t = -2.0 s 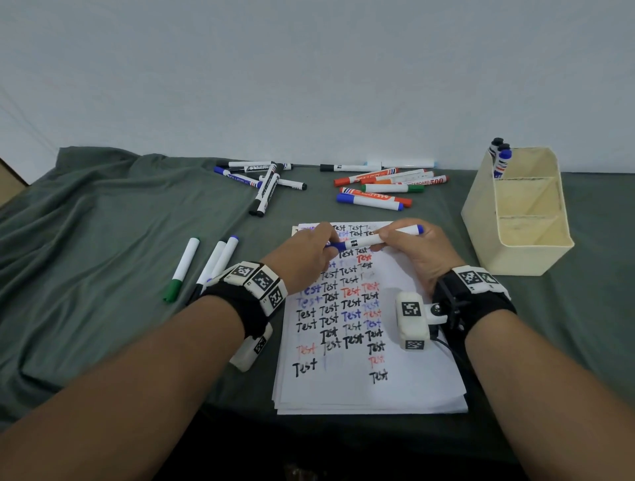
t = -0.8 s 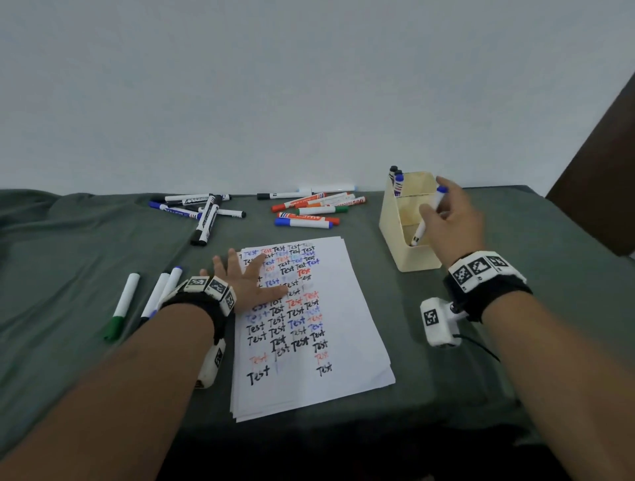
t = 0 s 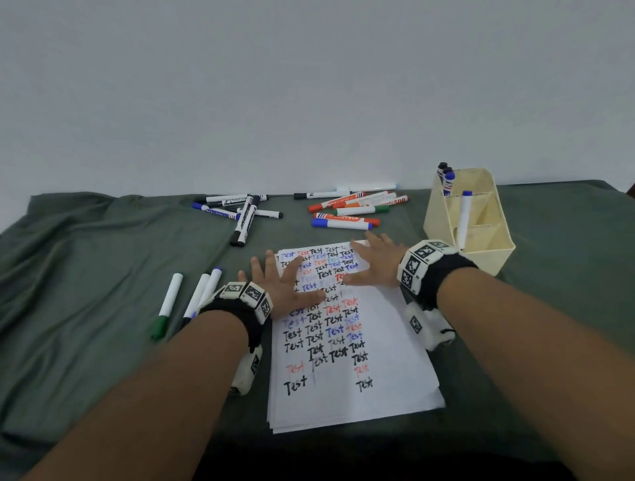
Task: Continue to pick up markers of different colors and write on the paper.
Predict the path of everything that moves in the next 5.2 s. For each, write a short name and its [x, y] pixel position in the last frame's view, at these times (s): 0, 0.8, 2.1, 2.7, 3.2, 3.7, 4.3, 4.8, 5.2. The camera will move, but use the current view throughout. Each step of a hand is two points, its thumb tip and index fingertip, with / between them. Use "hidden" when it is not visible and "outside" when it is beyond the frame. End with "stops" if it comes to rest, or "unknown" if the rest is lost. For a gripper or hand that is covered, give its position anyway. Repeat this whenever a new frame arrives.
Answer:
black whiteboard marker: [247, 224] [247, 224] [283, 198] [360, 236] [339, 239] [344, 223] [346, 225] [347, 230] [363, 214]
black whiteboard marker: [241, 219] [241, 219] [287, 204] [291, 209] stops
black marker cap: hidden hidden hidden hidden hidden [254, 235] [246, 251] stops
left hand: [324, 296]/[297, 258] [321, 294]/[295, 258] [274, 203]/[270, 203] [344, 267]/[339, 209] [324, 247]/[316, 249] [259, 239]/[253, 213] [253, 257]/[253, 240] [325, 313]/[313, 261] [327, 312]/[312, 260]
right hand: [343, 278]/[353, 241] [344, 282]/[361, 241] [339, 265]/[357, 233] [349, 238]/[344, 236] [344, 242]/[344, 240] [355, 231]/[359, 227] [353, 232]/[358, 228] [353, 237]/[344, 223] [370, 221]/[360, 216]

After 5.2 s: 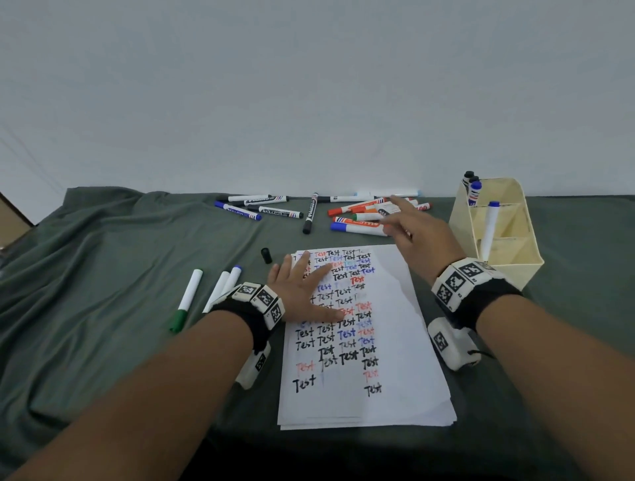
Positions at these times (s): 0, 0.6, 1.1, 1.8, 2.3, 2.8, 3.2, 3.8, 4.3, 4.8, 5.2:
black whiteboard marker: [385, 220] [389, 214] [411, 211] [412, 228] [406, 247] [402, 251] [407, 250] [412, 249] stops
right hand: [391, 227]/[381, 222] [379, 226]/[392, 213] [402, 223]/[408, 206] [386, 236]/[397, 226] [378, 256]/[387, 256] [375, 259]/[383, 260] [379, 260]/[387, 260] [383, 261]/[391, 259] [384, 263]/[392, 260] [389, 256]/[396, 255] [383, 248]/[391, 249]

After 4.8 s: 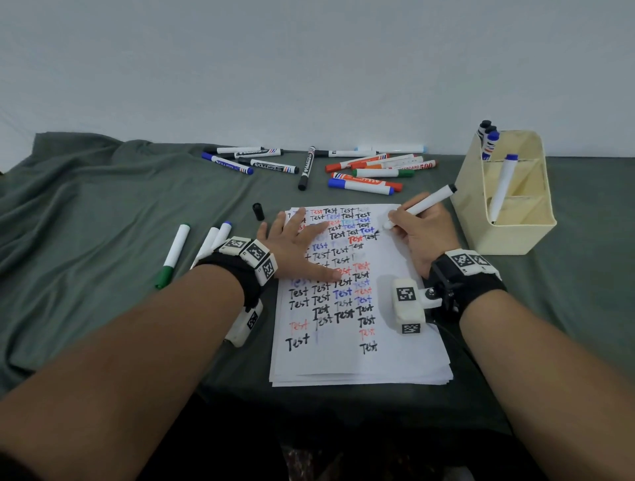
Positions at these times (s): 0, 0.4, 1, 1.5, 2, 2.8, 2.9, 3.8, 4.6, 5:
black whiteboard marker: [423, 205] [421, 205] [400, 210] [396, 210] [389, 209] [398, 210] [398, 207] [503, 161] [551, 169] [551, 169]
black marker cap: [258, 211] [258, 211] [278, 206] [296, 201] [338, 204] [355, 217] [358, 213] hidden hidden hidden
left hand: [341, 278]/[325, 222] [340, 278]/[325, 223] [319, 234]/[310, 205] [286, 202]/[290, 196] [328, 208]/[339, 204] [343, 256]/[324, 210] [342, 257]/[323, 210] [342, 256]/[323, 211] [344, 256]/[324, 212] [337, 236]/[318, 210]
right hand: [390, 214]/[398, 213] [385, 205]/[393, 206] [387, 214]/[395, 209] [380, 217]/[388, 208] [381, 217]/[387, 208] [389, 213]/[397, 206] [393, 211]/[397, 203] [495, 148]/[490, 134] [356, 235]/[368, 197] [354, 245]/[365, 205]

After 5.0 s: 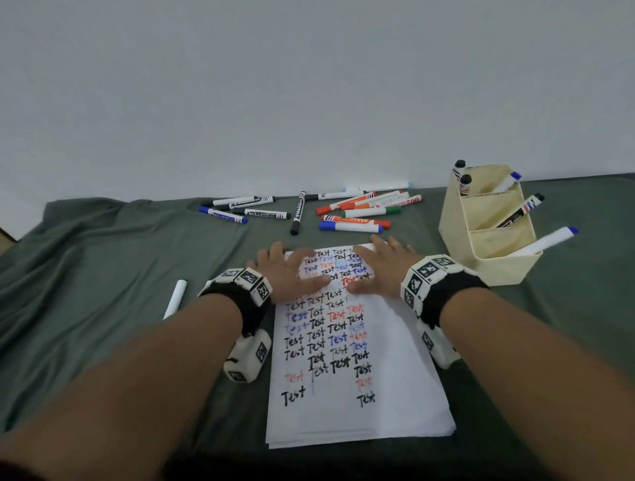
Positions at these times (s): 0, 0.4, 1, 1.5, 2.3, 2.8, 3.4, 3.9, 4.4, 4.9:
blue marker with printed label: [223, 215] [223, 215] [229, 223] [237, 224] [341, 236] [339, 231] [341, 229] [343, 221] [360, 220] [404, 242]
left hand: [330, 280]/[311, 253] [266, 229]/[240, 209] [224, 237]/[224, 219] [236, 226]/[235, 220] [327, 237]/[311, 242] [290, 234]/[265, 202] [258, 262]/[263, 242] [330, 323]/[312, 266] stops
right hand: [347, 287]/[356, 245] [346, 286]/[355, 245] [345, 287]/[355, 245] [345, 287]/[354, 245] [358, 243]/[364, 246] [365, 237]/[370, 240] [366, 235]/[371, 238] [364, 230]/[370, 237] [378, 210]/[389, 218] [389, 235]/[404, 229]

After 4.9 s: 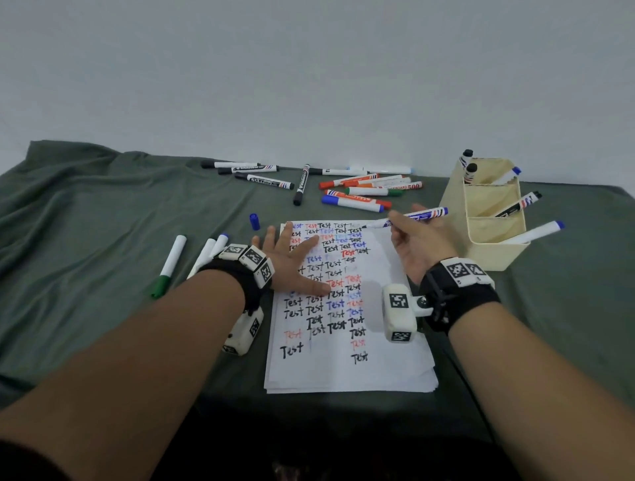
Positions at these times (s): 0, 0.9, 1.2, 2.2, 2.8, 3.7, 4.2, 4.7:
blue marker with printed label: [413, 217] [404, 230] [408, 229] [412, 230] [411, 230] [408, 230] [405, 234] [373, 237]
blue marker cap: [254, 221] [254, 221] [254, 221] [254, 221] [254, 221] [276, 223] [288, 224] [331, 234]
left hand: [331, 291]/[315, 236] [332, 292]/[316, 236] [331, 293]/[316, 236] [330, 292]/[316, 235] [330, 292]/[316, 235] [299, 246]/[286, 219] [282, 226]/[285, 220] [328, 237]/[328, 231]
right hand: [392, 214]/[406, 210] [371, 237]/[384, 234] [377, 236]/[390, 233] [383, 234]/[395, 233] [382, 234]/[393, 234] [391, 226]/[389, 229] [385, 231]/[384, 220] [372, 240]/[375, 230]

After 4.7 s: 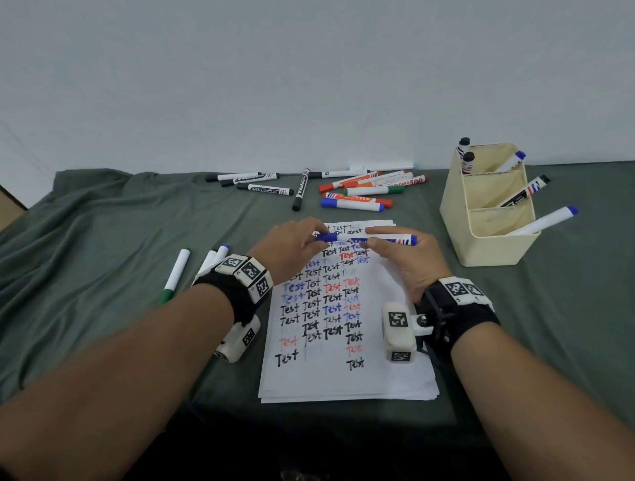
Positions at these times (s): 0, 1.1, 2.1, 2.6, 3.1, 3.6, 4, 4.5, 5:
blue marker with printed label: [367, 238] [365, 242] [501, 114] [466, 182] stops
blue marker cap: [326, 237] [326, 241] [463, 163] hidden hidden hidden hidden hidden hidden
white marker with blue cap: [352, 205] [352, 205] [352, 205] [352, 205] [352, 205] [352, 205] [349, 211] [360, 181] [374, 207]
left hand: [324, 241]/[325, 234] [331, 247]/[328, 236] [330, 273]/[306, 233] stops
right hand: [367, 240]/[369, 230] [363, 244]/[364, 234] [501, 113]/[550, 42] [489, 169]/[501, 140] [362, 246]/[380, 215] [364, 220]/[375, 206] [366, 211]/[373, 203] [359, 164]/[363, 162] [365, 207]/[368, 205]

